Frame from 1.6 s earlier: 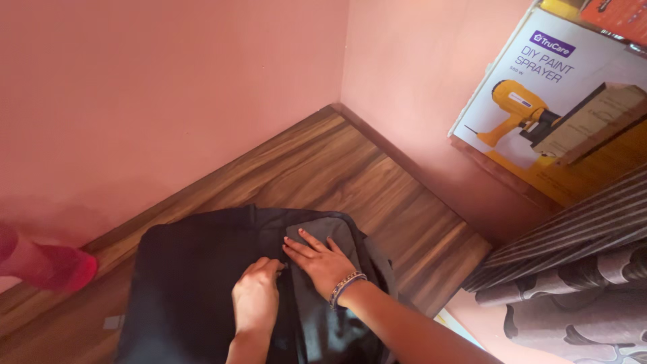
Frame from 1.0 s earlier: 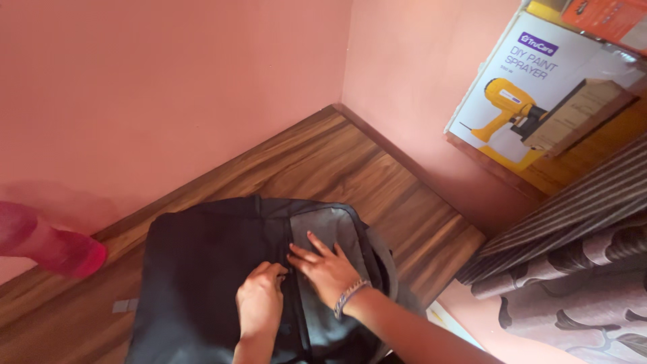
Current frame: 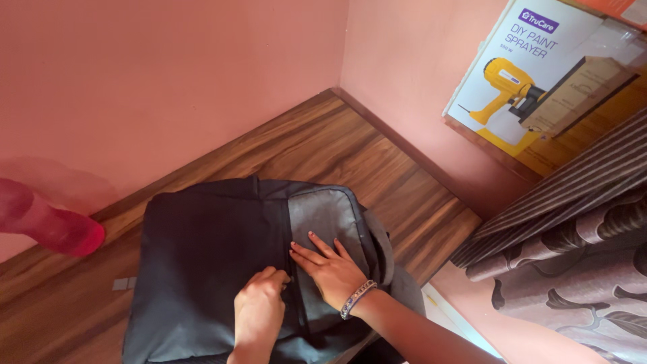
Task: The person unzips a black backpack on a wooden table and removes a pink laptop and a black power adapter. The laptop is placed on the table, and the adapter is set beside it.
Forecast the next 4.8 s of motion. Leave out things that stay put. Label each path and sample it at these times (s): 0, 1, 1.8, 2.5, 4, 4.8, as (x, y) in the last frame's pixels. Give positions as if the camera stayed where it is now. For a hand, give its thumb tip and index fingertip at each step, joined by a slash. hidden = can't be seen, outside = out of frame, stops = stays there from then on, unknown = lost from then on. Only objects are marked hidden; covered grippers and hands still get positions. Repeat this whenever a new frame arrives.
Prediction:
black and grey backpack: (253, 271) (254, 265) (256, 265) (261, 266) (227, 269) (219, 270)
left hand: (276, 291)/(286, 282) (284, 294)/(288, 290) (295, 328)/(303, 325) (321, 341)/(311, 321) (278, 216)/(265, 201) (273, 214)/(259, 203)
right hand: (319, 276)/(293, 254) (321, 295)/(293, 281) (307, 305)/(297, 280) (313, 308)/(294, 277) (295, 210)/(285, 203) (280, 221)/(258, 219)

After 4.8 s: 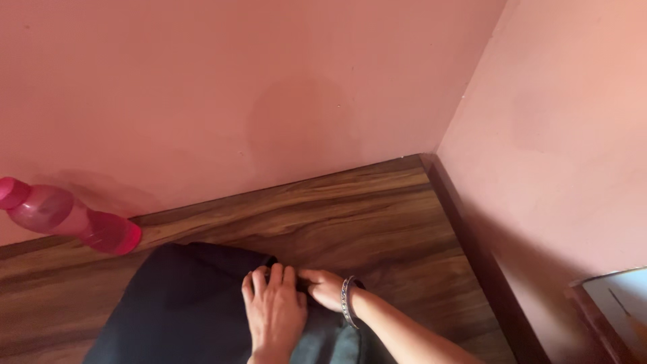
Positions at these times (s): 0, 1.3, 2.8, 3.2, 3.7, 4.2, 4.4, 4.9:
black and grey backpack: (217, 334) (214, 335) (211, 337) (212, 336) (205, 335) (203, 334) (206, 330) (213, 322)
left hand: (298, 295)/(289, 273) (270, 320)/(279, 295) (281, 276)/(282, 265) (288, 283)/(292, 255) (298, 274)/(297, 269) (299, 274)/(300, 270) (300, 274)/(301, 269) (304, 268)/(306, 264)
right hand: (308, 290)/(288, 275) (286, 273)/(285, 267) (309, 273)/(312, 271) (313, 274)/(315, 272) (314, 277)/(316, 272) (319, 280)/(321, 275) (323, 281)/(325, 276) (336, 282)/(335, 277)

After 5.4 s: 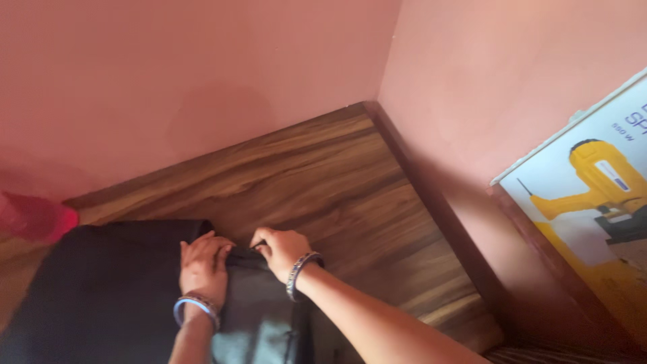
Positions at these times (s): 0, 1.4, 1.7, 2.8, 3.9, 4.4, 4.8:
black and grey backpack: (142, 313) outside outside outside outside outside outside
left hand: (227, 246)/(230, 245) (144, 319)/(149, 311) (145, 317)/(151, 311) (183, 338)/(182, 317) outside (198, 348)/(175, 321) (185, 322)/(169, 277)
right hand: (259, 245)/(256, 243) (200, 325)/(195, 323) (216, 330)/(213, 328) (236, 340)/(233, 337) (240, 340)/(238, 337) (214, 297)/(211, 289) (220, 293)/(219, 287)

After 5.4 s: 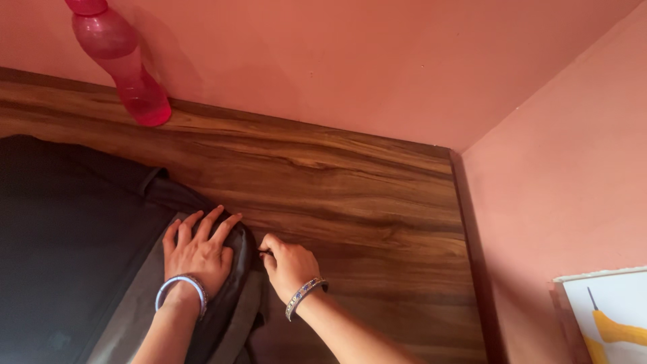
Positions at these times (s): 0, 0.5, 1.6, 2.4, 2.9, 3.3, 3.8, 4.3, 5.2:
black and grey backpack: (76, 261) (76, 261) (72, 266) (64, 256) (59, 256) (55, 259) (53, 267) (58, 284) (52, 305)
left hand: (224, 250)/(236, 213) (224, 247)/(234, 211) (230, 265)/(221, 267) (231, 266)/(232, 261) (228, 262)/(234, 255) (234, 260)/(230, 257) (231, 289)/(202, 284) (212, 313)/(207, 311) (201, 355)/(185, 351)
right hand: (266, 254)/(265, 251) (260, 270)/(263, 264) (256, 286)/(255, 279) (247, 301)/(250, 291) (238, 317)/(238, 308) (230, 343)/(229, 334) (235, 341)/(234, 331) (228, 359)/(227, 349) (229, 357)/(218, 353)

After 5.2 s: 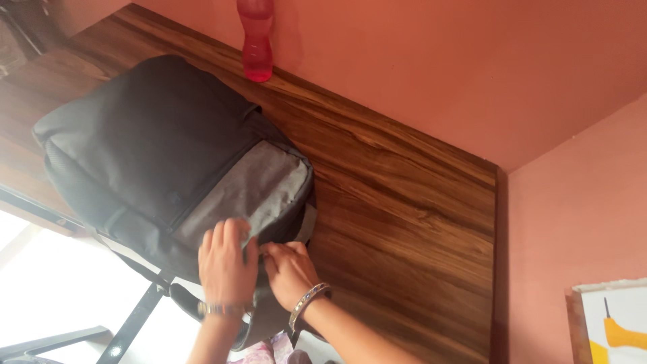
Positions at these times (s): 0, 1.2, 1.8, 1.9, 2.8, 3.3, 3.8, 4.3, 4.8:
black and grey backpack: (180, 167) (188, 175) (193, 177) (192, 177) (190, 182) (194, 179) (191, 178) (189, 169) (192, 161)
left hand: (254, 241)/(245, 232) (265, 273)/(258, 268) (248, 281)/(242, 283) (242, 286)/(235, 288) (230, 291)/(226, 286) (231, 292)/(228, 289) (198, 292)/(195, 285) (208, 263)/(202, 262) (254, 247)/(251, 249)
right hand: (270, 257)/(262, 253) (267, 264)/(273, 256) (260, 255)/(281, 241) (260, 256)/(280, 245) (222, 283)/(261, 272) (238, 272)/(263, 273) (236, 273)/(261, 275) (258, 230)/(275, 228) (264, 231)/(300, 232)

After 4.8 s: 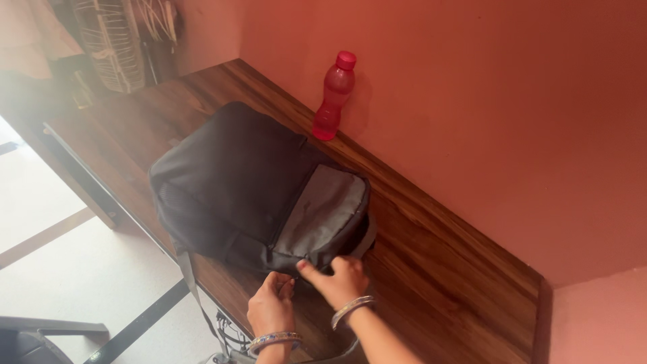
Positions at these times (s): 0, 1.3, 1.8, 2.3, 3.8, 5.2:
left hand: (290, 280)/(286, 281) (248, 281)/(243, 279) (235, 275)/(234, 272) (237, 274)/(235, 271) (212, 262)/(200, 261) (277, 197)/(297, 178)
right hand: (301, 268)/(330, 279) (252, 276)/(264, 274) (262, 268)/(266, 278) (243, 266)/(250, 277) (235, 263)/(241, 284) (329, 260)/(337, 249)

